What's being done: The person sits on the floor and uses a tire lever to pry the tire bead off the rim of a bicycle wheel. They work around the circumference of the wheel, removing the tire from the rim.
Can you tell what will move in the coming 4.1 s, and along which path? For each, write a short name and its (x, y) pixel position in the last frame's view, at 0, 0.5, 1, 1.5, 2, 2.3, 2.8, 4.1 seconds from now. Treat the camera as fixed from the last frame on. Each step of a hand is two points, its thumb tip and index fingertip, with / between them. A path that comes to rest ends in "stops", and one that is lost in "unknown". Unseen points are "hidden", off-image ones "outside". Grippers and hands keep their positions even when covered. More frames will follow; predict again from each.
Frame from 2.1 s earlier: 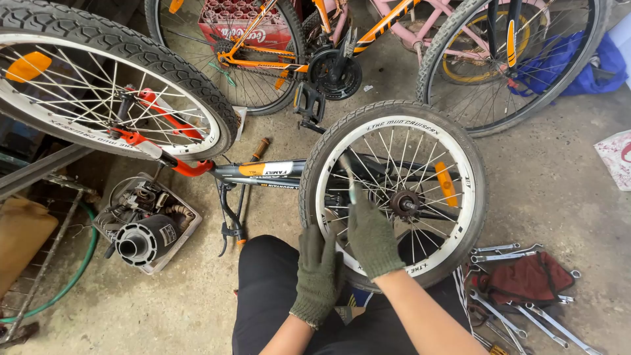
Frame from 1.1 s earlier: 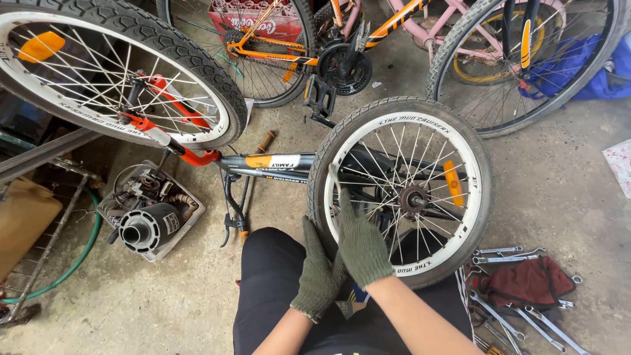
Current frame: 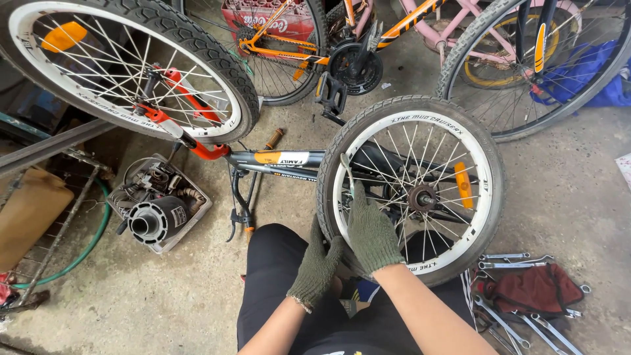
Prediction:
green and white toothbrush-like tool: (349, 172) (343, 221) (344, 217) (364, 264) (353, 252) (377, 278) (382, 280) (365, 260)
left hand: (340, 242)/(320, 213) (322, 185)/(312, 172) (331, 179)/(320, 167) (329, 191)/(320, 172) (333, 197)/(318, 176) stops
right hand: (350, 211)/(362, 182) (356, 261)/(352, 227) (348, 233)/(358, 235) (375, 289)/(385, 292) (364, 271)/(373, 269) (387, 298)/(394, 304) (394, 295)/(397, 300) (369, 284)/(375, 283)

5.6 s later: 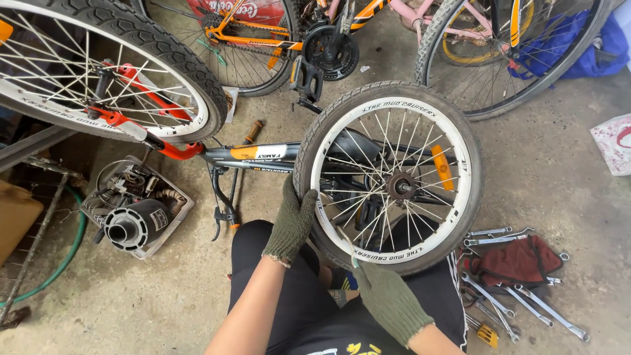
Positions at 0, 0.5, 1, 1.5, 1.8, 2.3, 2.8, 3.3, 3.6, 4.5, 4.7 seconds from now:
green and white toothbrush-like tool: (350, 251) (348, 251) (351, 254) (335, 219) (334, 177) (341, 150) (361, 127) (363, 124) (400, 111) (474, 208) (474, 187)
left hand: (313, 194)/(294, 173) (313, 193)/(293, 173) (313, 192)/(294, 173) (305, 189)/(298, 171) (311, 183)/(295, 168) (312, 182)/(293, 166) (313, 183)/(293, 166) (317, 188)/(294, 169) stops
right hand: (362, 287)/(356, 263) (354, 282)/(355, 277) (364, 297)/(356, 275) (345, 256)/(342, 244) (331, 206)/(336, 201) (341, 181)/(350, 184) (361, 154)/(372, 162) (379, 154)/(386, 158) (409, 138)/(419, 145) (471, 227)/(473, 247) (472, 213)/(476, 218)

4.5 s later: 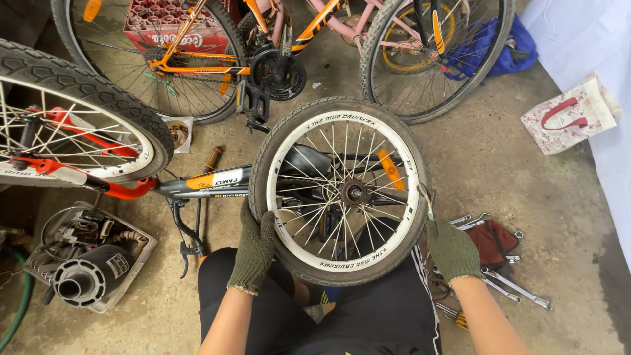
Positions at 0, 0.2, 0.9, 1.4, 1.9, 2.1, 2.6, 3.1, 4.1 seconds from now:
green and white toothbrush-like tool: (429, 204) (426, 185) (429, 220) (409, 158) (421, 177) (342, 150) (278, 155) (278, 153) (275, 150)
left hand: (271, 207)/(249, 194) (273, 207)/(249, 193) (274, 206)/(250, 191) (275, 207)/(250, 193) (271, 218)/(259, 190) (279, 221)/(273, 198) (361, 241)/(348, 204) (381, 289)/(378, 241) (372, 291)/(371, 243)
right hand: (429, 223)/(434, 242) (428, 209)/(433, 214) (436, 233)/(426, 254) (413, 176)/(418, 190) (415, 190)/(421, 197) (340, 157)/(343, 152) (297, 166)/(300, 153) (296, 161)/(304, 161) (292, 160)/(302, 162)

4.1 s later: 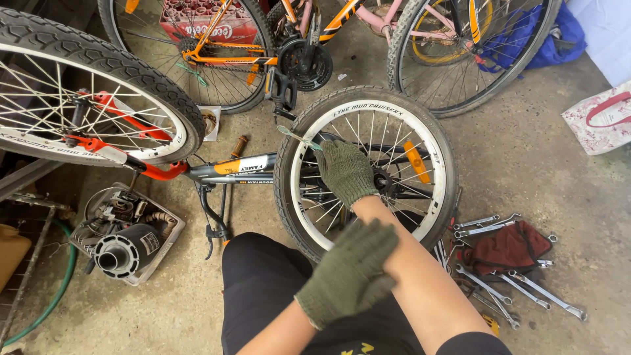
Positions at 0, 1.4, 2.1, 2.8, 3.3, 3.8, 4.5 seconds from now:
green and white toothbrush-like tool: (302, 140) (305, 191) (302, 181) (302, 184) (303, 212) (326, 251) (338, 265)
left hand: (397, 285)/(397, 236) (293, 208)/(272, 194) (292, 205)/(272, 192) (292, 207)/(271, 193) (288, 211)/(273, 198) (286, 210)/(278, 197) (305, 211)/(275, 197)
right hand: (318, 151)/(327, 153) (319, 218)/(320, 191) (320, 214)/(313, 183) (318, 219)/(315, 185) (322, 239)/(317, 210) (345, 291)/(341, 247) (359, 285)/(363, 270)

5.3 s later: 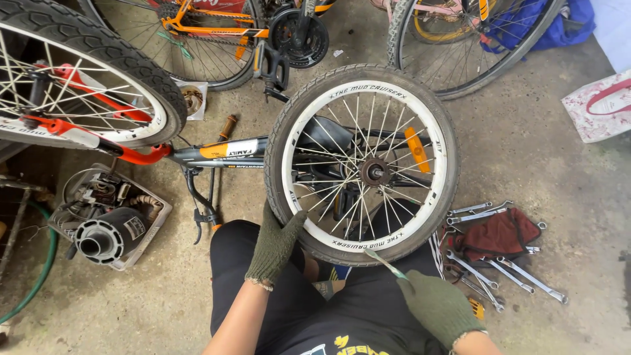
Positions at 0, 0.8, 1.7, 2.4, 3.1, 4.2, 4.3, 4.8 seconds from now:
green and white toothbrush-like tool: (387, 265) (414, 254) (449, 201) (449, 175) (429, 134) (384, 98) (356, 98) (346, 110)
left hand: (303, 217)/(281, 192) (311, 226)/(294, 211) (312, 228)/(265, 200) (329, 221)/(327, 188) (330, 213)/(332, 188) (326, 212)/(328, 186) (328, 210)/(326, 190) (337, 201)/(329, 191)
right hand: (404, 284)/(415, 289) (426, 273)/(436, 286) (446, 224)/(452, 235) (445, 204)/(452, 184) (412, 160)/(428, 146) (361, 119)/(385, 112) (334, 143)/(364, 114) (338, 137)/(354, 124)

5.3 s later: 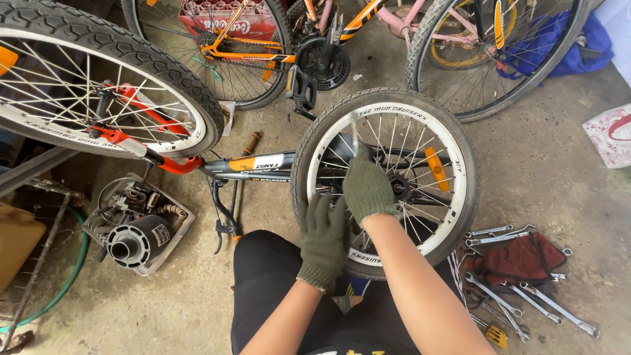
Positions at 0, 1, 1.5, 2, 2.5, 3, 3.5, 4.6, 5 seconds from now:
green and white toothbrush-like tool: (355, 135) (324, 224) (369, 266) (424, 265) (437, 270) (454, 244) (462, 225) (395, 227) (395, 214)
left hand: (352, 216)/(347, 195) (304, 216)/(290, 201) (314, 219)/(290, 199) (312, 218)/(289, 197) (311, 218)/(287, 199) (315, 209)/(285, 198) (314, 212)/(284, 198) (314, 223)/(297, 206) (323, 211)/(289, 205)
right hand: (352, 162)/(359, 163) (328, 247)/(338, 247) (383, 285)/(384, 277) (440, 285)/(446, 292) (454, 291)/(459, 298) (476, 279)/(472, 267) (459, 249)/(467, 254) (411, 252)/(414, 243) (408, 241)/(408, 219)

